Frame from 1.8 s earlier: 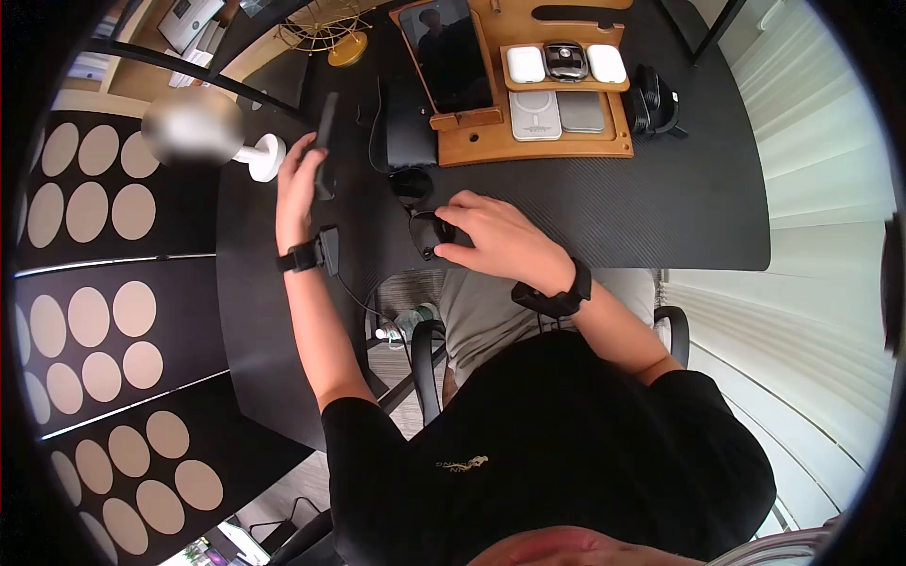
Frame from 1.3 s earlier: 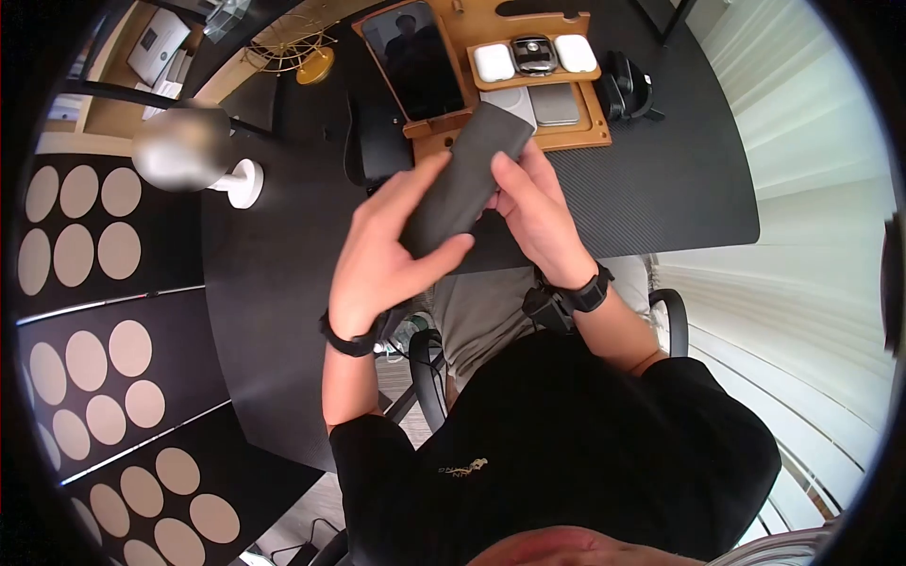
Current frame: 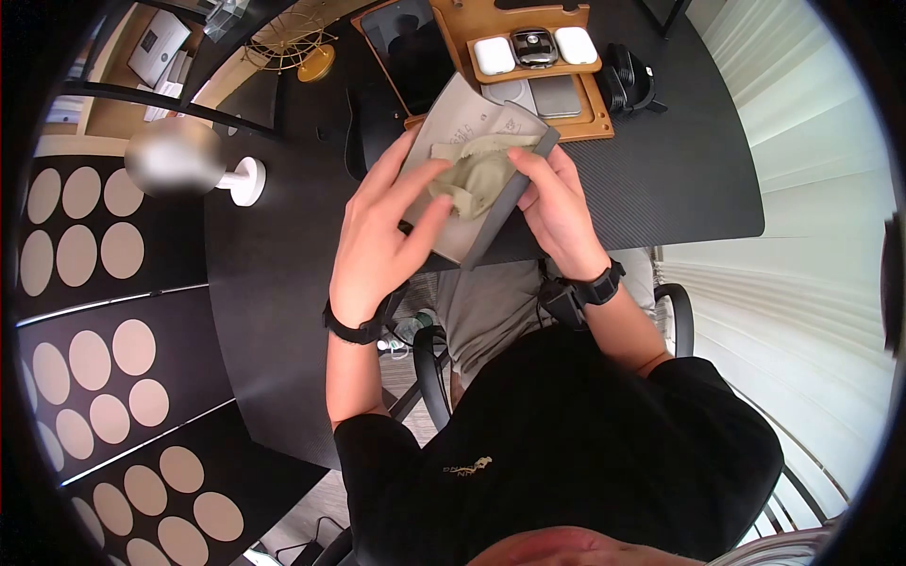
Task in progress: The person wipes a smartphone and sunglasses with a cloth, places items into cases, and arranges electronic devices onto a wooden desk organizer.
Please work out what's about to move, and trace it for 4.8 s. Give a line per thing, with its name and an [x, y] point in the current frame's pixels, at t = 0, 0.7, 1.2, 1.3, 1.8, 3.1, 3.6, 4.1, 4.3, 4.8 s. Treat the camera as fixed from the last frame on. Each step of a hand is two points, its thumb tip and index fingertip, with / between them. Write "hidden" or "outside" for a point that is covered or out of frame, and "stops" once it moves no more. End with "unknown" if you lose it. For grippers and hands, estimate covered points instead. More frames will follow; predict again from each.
black sunglasses: hidden [415, 234] [415, 234] [415, 234] [415, 234] [415, 234] [396, 218] [343, 218] [338, 217] hidden
gray folding glasses case: [477, 173] [481, 162] [478, 160] [477, 160] [481, 170] [330, 157] [312, 151] stops
pale cleaning cloth: [478, 173] [329, 182] [356, 229] [303, 200] stops
black smartphone: [408, 54] [408, 54] [408, 54] [408, 54] [408, 54] [408, 54] [408, 54] [405, 66] [402, 71] [347, 153]
left hand: [432, 195]/[441, 159] [288, 192]/[284, 184] [343, 204]/[342, 168] [356, 186]/[356, 150] [469, 221]/[446, 143] [350, 177]/[321, 154] [403, 214]/[375, 201] [347, 219]/[329, 202] [345, 199]/[322, 192] [405, 171]/[291, 110]
right hand: [516, 147]/[502, 129] [529, 138]/[516, 120] [530, 139]/[518, 120] [531, 139]/[517, 120] [527, 141]/[497, 128] [528, 138]/[493, 139] [425, 45]/[424, 29] [383, 39]/[380, 19] [386, 46]/[382, 23] [332, 124]/[339, 110]

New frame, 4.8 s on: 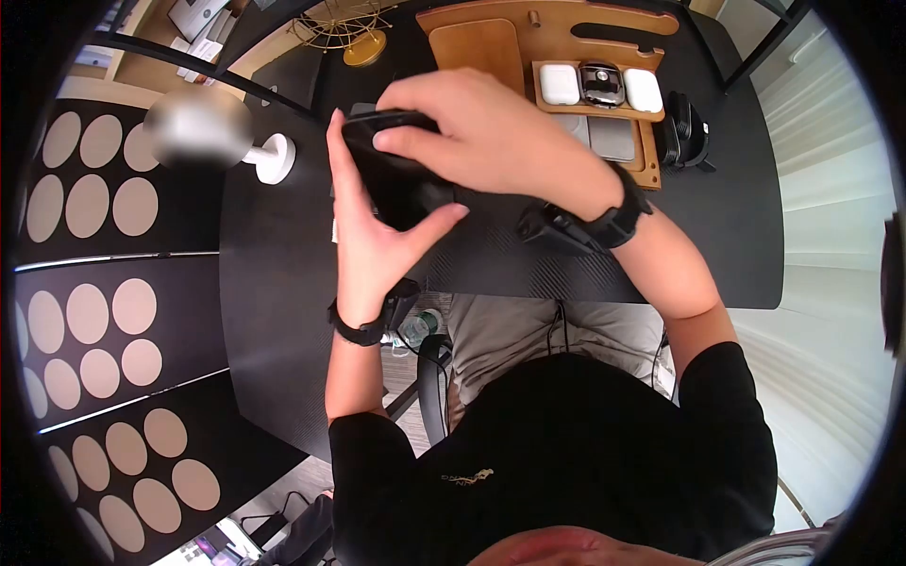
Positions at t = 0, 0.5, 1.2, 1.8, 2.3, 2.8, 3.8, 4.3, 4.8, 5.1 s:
black smartphone: [398, 173] [431, 178] [432, 211] [414, 223] [409, 213] stops
slotted wooden panel: [478, 55] [478, 55] [470, 99] [471, 101] [439, 114] [500, 72] [427, 162] [551, 240] [530, 226] [526, 220]
small notched wooden ledge: [492, 139] [492, 139] [493, 146] [493, 147] [434, 178] [460, 226] [433, 247] stops
white earbud case: [563, 88] [563, 88] [563, 88] [563, 88] [563, 88] [563, 88] [563, 88] [563, 88] [556, 85] [540, 93]
left hand: [454, 200]/[340, 110] [446, 217]/[410, 130] [434, 253]/[406, 176] [429, 216]/[402, 160] [431, 175]/[404, 149] [451, 221]/[441, 185] [469, 200]/[375, 118] [516, 279]/[555, 218] [502, 264]/[523, 224] [492, 254]/[504, 211]
right hand: [386, 139]/[394, 121] [450, 51]/[460, 25] [469, 70]/[478, 48] [468, 75]/[476, 57] [451, 87]/[463, 66] [502, 51]/[508, 37] [415, 125]/[428, 111] [543, 71]/[544, 38] [563, 100]/[551, 68] [545, 111]/[531, 69]

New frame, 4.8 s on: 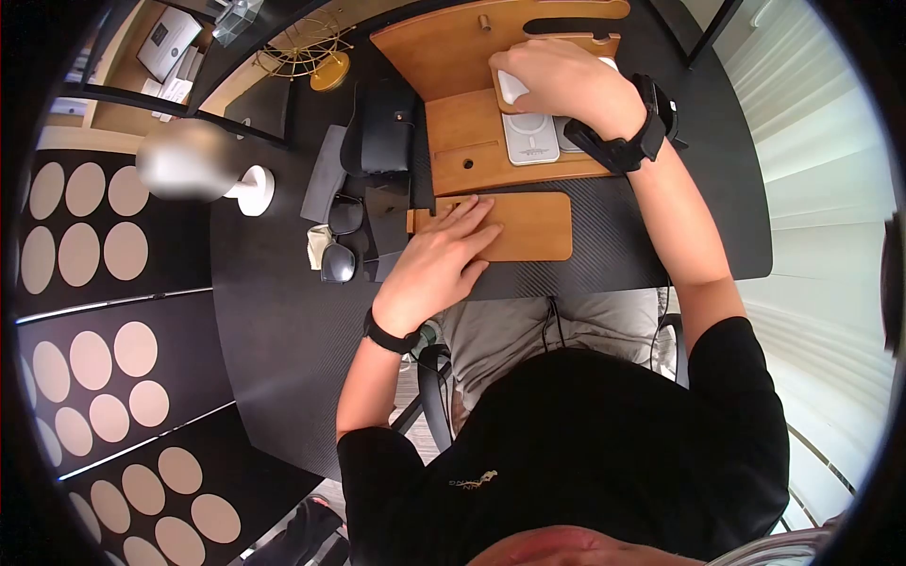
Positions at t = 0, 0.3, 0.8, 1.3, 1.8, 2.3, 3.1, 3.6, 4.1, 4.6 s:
white earbud case: [512, 85] [494, 96] [430, 198] [446, 215] [426, 205] [417, 190] [417, 195] [406, 194] [430, 204] [483, 243]
white earbud: hidden hidden hidden hidden hidden [469, 139] [606, 136] [653, 141] stops
white earbud: hidden hidden hidden [464, 202] [447, 186] [432, 171] [468, 155] [652, 169] [636, 126] [636, 126]
left hand: [482, 269]/[497, 227] [471, 259]/[478, 216] [428, 212]/[443, 190] [450, 231]/[456, 203] [437, 217]/[441, 192] [425, 210]/[429, 181] [417, 211]/[423, 184] [407, 212]/[414, 186] [431, 221]/[437, 195] [476, 260]/[479, 234]
right hand: [522, 98]/[506, 69] [503, 112]/[485, 73] [446, 216]/[420, 174] [449, 183]/[442, 149] [443, 192]/[442, 175] [478, 143]/[468, 131] [488, 158]/[488, 149] [659, 171]/[659, 166] [639, 136]/[637, 112] [517, 256]/[498, 188]

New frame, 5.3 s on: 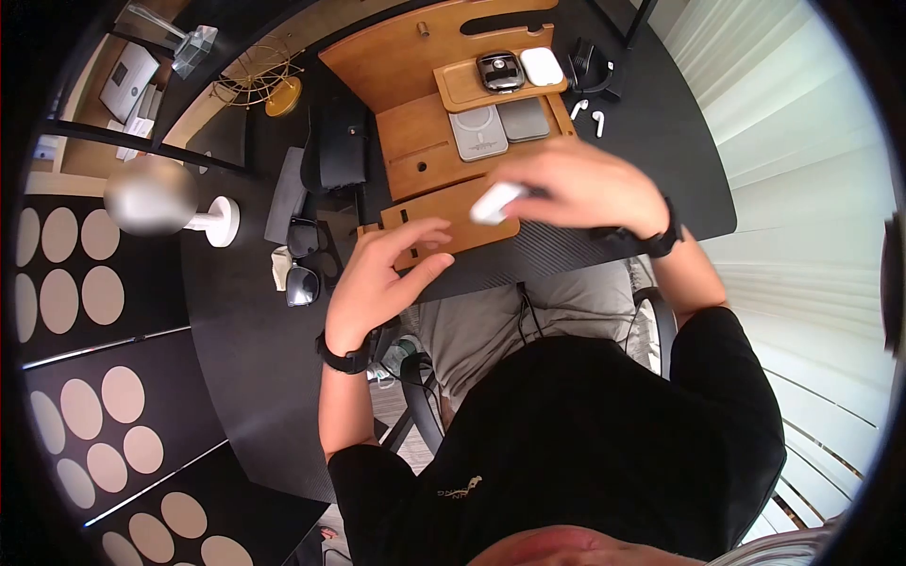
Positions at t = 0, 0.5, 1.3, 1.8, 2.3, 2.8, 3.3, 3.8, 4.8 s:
white earbud case: [497, 202] [608, 136] stops
black and silver earbud case: [500, 74] [500, 74] [494, 78] [375, 196] [442, 215] [429, 204] [442, 212] [451, 222] [630, 147]
small silver case lid: [497, 58] [497, 58] hidden hidden [443, 139] [643, 95] [631, 106] [620, 116] [620, 116]
left hand: [449, 260]/[446, 229] [418, 247]/[421, 212] [409, 232]/[404, 210] [386, 203]/[391, 182] [440, 239]/[431, 201] [429, 231]/[421, 198] [438, 233]/[433, 206] [458, 234]/[452, 222] [473, 262]/[460, 255]
right hand: [516, 208]/[501, 188] [612, 133]/[609, 119] [505, 97]/[485, 58] [399, 212]/[372, 171] [444, 168]/[434, 144] [638, 104]/[642, 93] [620, 117]/[631, 115] [467, 253]/[458, 203] [627, 147]/[636, 112]

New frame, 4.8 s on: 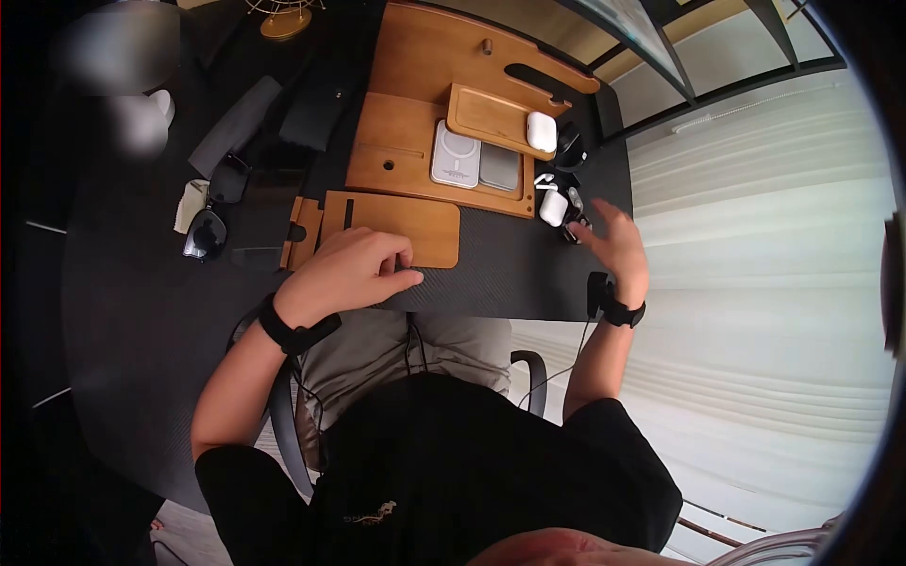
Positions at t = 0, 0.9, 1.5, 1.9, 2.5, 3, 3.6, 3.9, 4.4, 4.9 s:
wide white earbud case: [541, 132] [442, 211] [442, 234] [435, 234] [560, 218] [598, 219] [593, 219] [590, 219] [582, 218] [582, 218]
wooden tray: [500, 120] [500, 120] [500, 120] [500, 120] [500, 120] [500, 120] [501, 121] [484, 156] [394, 229] [363, 239]
left hand: [415, 279]/[401, 268] [423, 220]/[424, 214] [422, 237]/[436, 213] [420, 238]/[432, 215] [418, 241]/[430, 220] unknown
right hand: [573, 227]/[592, 202] [443, 237]/[450, 197] [473, 219]/[456, 202] [433, 249]/[450, 200] [549, 229]/[569, 204] [599, 225]/[607, 215] [550, 135]/[553, 131] [542, 157]/[533, 149] [465, 230]/[472, 195] [457, 195]/[475, 142]

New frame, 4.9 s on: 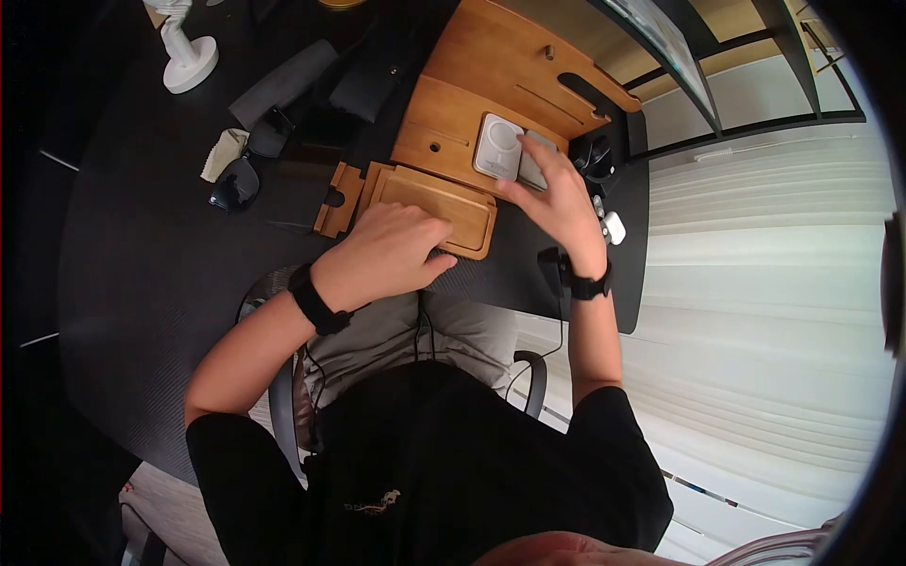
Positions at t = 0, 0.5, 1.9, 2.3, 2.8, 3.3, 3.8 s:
white magnetic power bank: [498, 147] [497, 147] [509, 240] stops
metal tin base: hidden hidden [529, 171] [471, 215] [464, 214] [461, 222] [461, 212]
metal tin lid: [535, 160] hidden [537, 171] [487, 214] [475, 215] [509, 226] [576, 275]
left hand: [445, 263]/[429, 248] [445, 257]/[429, 244] [445, 258]/[429, 240] [470, 190]/[491, 197] [474, 198]/[489, 198] [463, 190]/[481, 216] [451, 183]/[474, 210]
right hand: [502, 186]/[525, 139] [488, 183]/[505, 118] [522, 207]/[537, 147] [463, 270]/[499, 179] [446, 265]/[490, 180] [487, 277]/[519, 188] [555, 303]/[580, 248]

